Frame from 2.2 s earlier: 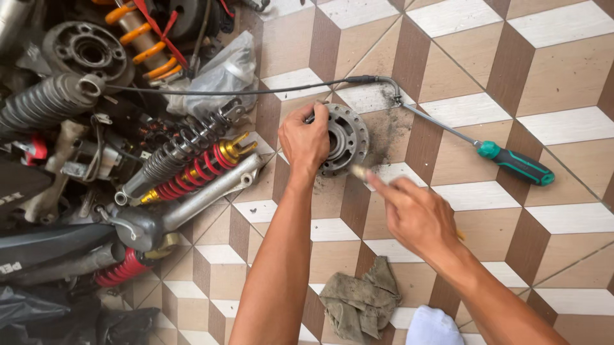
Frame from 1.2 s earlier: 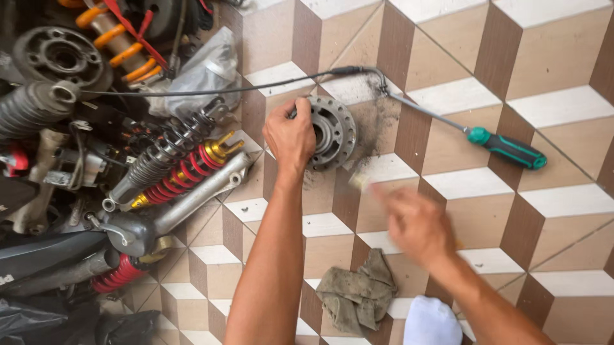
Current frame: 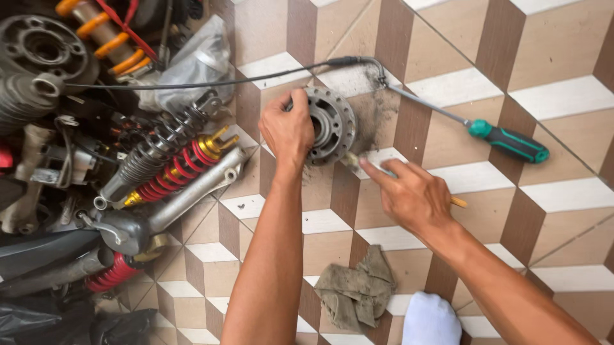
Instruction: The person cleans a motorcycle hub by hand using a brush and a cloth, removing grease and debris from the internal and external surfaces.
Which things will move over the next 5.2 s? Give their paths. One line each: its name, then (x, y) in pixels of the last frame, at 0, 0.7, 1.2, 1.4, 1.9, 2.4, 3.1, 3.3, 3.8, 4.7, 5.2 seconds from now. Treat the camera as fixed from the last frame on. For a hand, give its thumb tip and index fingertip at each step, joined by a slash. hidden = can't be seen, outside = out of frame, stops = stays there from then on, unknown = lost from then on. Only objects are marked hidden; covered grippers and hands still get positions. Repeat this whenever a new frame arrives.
round metal motorcycle wheel hub: (319, 126) (321, 128) (326, 123) (323, 125) (329, 124) (332, 123) (332, 123) (332, 123) (332, 123) (330, 123) (327, 123)
small paintbrush with orange handle: (404, 181) (403, 157) (402, 189) (500, 184) (500, 184) (542, 195) (566, 233) (551, 230) (493, 166) (438, 146) (451, 145)
left hand: (298, 87)/(293, 89) (323, 92)/(311, 82) (308, 84)/(300, 83) (309, 91)/(301, 90) (323, 84)/(307, 71) (429, 191)/(436, 149) (448, 219)/(442, 207) (432, 203)/(426, 194) (314, 133)/(293, 114) (316, 94)/(310, 93) (309, 97)/(302, 96)
right hand: (388, 168)/(362, 151) (384, 152)/(362, 133) (392, 175)/(370, 156) (439, 183)/(462, 152) (578, 207)/(588, 208) (490, 191)/(502, 188) (484, 228)/(498, 220) (475, 224)/(488, 218) (437, 165)/(434, 154) (399, 146)/(395, 146) (400, 150)/(398, 148)

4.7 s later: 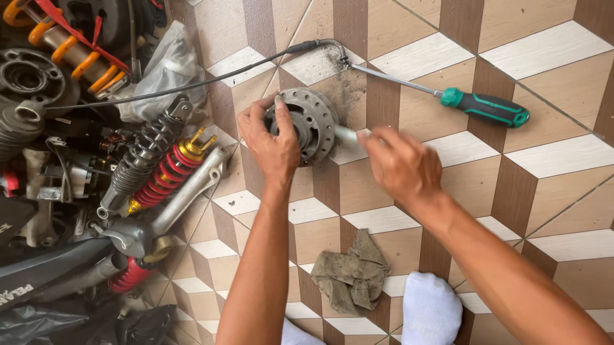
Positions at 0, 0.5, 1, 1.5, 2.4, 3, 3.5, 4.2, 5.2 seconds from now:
round metal motorcycle wheel hub: (299, 127) (299, 126) (296, 124) (305, 116) (307, 110) (306, 107) (309, 110) (310, 107) (308, 98)
small paintbrush with orange handle: (379, 146) (395, 141) (386, 150) (387, 119) (392, 154) (405, 124) (410, 140) (398, 105) (406, 105)
left hand: (280, 100)/(277, 99) (276, 104)/(272, 103) (266, 102)/(263, 101) (304, 83)/(301, 69) (285, 77)/(285, 67) (283, 74)/(279, 74) (286, 78)/(284, 75) (311, 64)/(302, 55) (290, 56)/(280, 52)
right hand: (371, 139)/(368, 139) (374, 142)/(373, 140) (375, 149)/(366, 144) (376, 134)/(368, 129) (370, 140)/(367, 141) (380, 133)/(375, 132) (385, 134)/(377, 129) (377, 112)/(374, 110) (379, 123)/(379, 123)

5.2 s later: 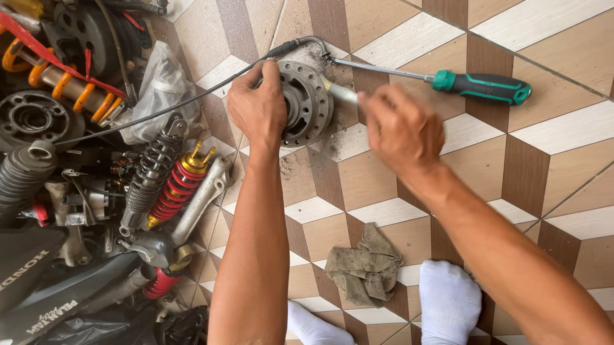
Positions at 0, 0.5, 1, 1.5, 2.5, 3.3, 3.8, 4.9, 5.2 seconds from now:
round metal motorcycle wheel hub: (294, 103) (295, 104) (293, 98) (291, 97) (296, 100) (298, 92) (294, 158) (305, 137) (305, 133)
small paintbrush with orange handle: (376, 106) (377, 154) (367, 129) (375, 144) (380, 139) (365, 164) (382, 166) (368, 121) (396, 162)
left hand: (268, 66)/(261, 61) (267, 62)/(258, 62) (265, 66)/(260, 67) (246, 77)/(244, 85) (272, 56)/(269, 62) (259, 53)/(258, 59) (255, 165)/(268, 163) (290, 93)/(270, 97) (298, 83)/(285, 94)
right hand: (369, 120)/(369, 119) (363, 135)/(366, 139) (357, 141)/(352, 138) (369, 137)/(369, 137) (363, 136)/(360, 135) (360, 156)/(355, 153) (383, 168)/(379, 160) (370, 127)/(363, 121) (374, 147)/(371, 145)

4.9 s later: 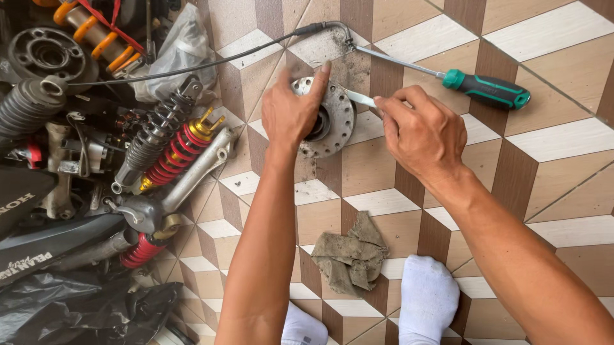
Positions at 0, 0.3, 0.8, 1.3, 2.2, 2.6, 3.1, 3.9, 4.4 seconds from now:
round metal motorcycle wheel hub: (320, 118) (322, 113) (317, 108) (316, 114) (312, 96) (318, 99) (316, 106) (325, 96) (324, 95)
small paintbrush with orange handle: (387, 107) (407, 149) (403, 130) (402, 128) (395, 150) (405, 120) (410, 116) (401, 103) (415, 136)
left hand: (317, 70)/(293, 74) (327, 61)/(308, 73) (321, 61)/(305, 77) (320, 63)/(302, 75) (282, 58)/(274, 85) (316, 52)/(306, 60) (324, 59)/(306, 53) (321, 49)/(310, 55) (313, 47)/(301, 56)
right hand: (387, 114)/(382, 107) (389, 132)/(386, 130) (395, 136)/(389, 132) (391, 135)/(386, 131) (392, 138)/(388, 136) (395, 117)/(387, 111) (399, 114)/(396, 112) (392, 114)/(388, 111) (407, 121)/(404, 117)

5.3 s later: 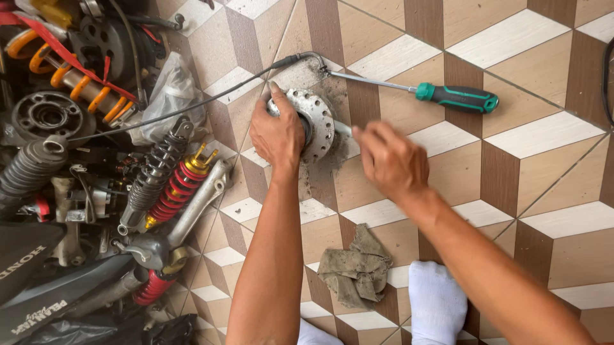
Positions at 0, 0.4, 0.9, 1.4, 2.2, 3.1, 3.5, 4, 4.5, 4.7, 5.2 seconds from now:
round metal motorcycle wheel hub: (302, 126) (296, 123) (299, 125) (300, 119) (295, 112) (297, 122) (297, 115) (297, 112) (279, 126) (275, 129) (274, 138)
small paintbrush with orange handle: (371, 140) (371, 154) (373, 133) (370, 182) (384, 133) (377, 139) (372, 138) (375, 155) (351, 137) (366, 165) (346, 151)
left hand: (276, 86)/(270, 96) (256, 98)/(255, 114) (300, 72)/(290, 69) (276, 68)/(273, 80) (259, 73)/(271, 93) (278, 71)/(271, 84) (260, 77)/(260, 94) (252, 86)/(260, 104) (234, 123)/(257, 113) (228, 127)/(247, 110) (229, 131)/(248, 114)
right hand: (363, 140)/(362, 139) (363, 152)/(358, 147) (366, 138)/(362, 135) (369, 171)/(364, 166) (363, 131)/(365, 130) (364, 148)/(364, 148) (365, 149)/(359, 143) (358, 152)/(355, 150) (348, 152)/(343, 144) (354, 164)/(347, 154) (341, 154)/(330, 142)

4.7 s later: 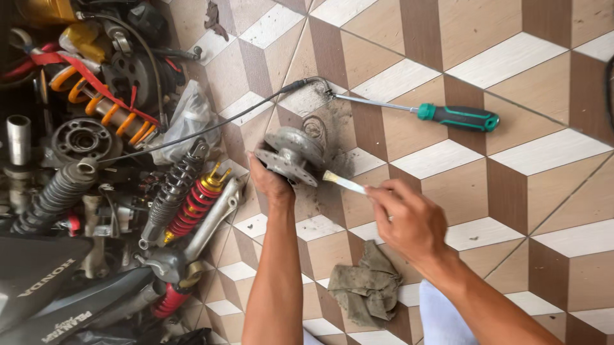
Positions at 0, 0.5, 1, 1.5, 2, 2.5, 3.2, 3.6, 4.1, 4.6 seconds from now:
round metal motorcycle wheel hub: (292, 156) (291, 164) (290, 165) (284, 152) (275, 140) (296, 147) (295, 135) (291, 130) (291, 128) (301, 134)
small paintbrush with orange handle: (379, 196) (358, 184) (338, 181) (348, 172) (344, 129) (343, 120) (371, 165) (362, 153) (358, 160) (373, 175)
left hand: (248, 156)/(266, 139) (249, 158)/(266, 141) (249, 160)/(266, 143) (245, 168)/(262, 171) (224, 120)/(228, 116) (249, 113)/(269, 136) (245, 126)/(262, 135) (247, 145)/(266, 145) (246, 144)/(265, 143) (261, 122)/(274, 132)
right hand: (367, 195)/(360, 185) (354, 187)/(343, 175) (342, 187)/(340, 183) (340, 176)/(335, 169) (349, 133)/(347, 129) (336, 130)/(335, 129) (358, 157)/(358, 154) (353, 162)/(351, 157) (354, 154)/(351, 148) (365, 162)/(360, 155)

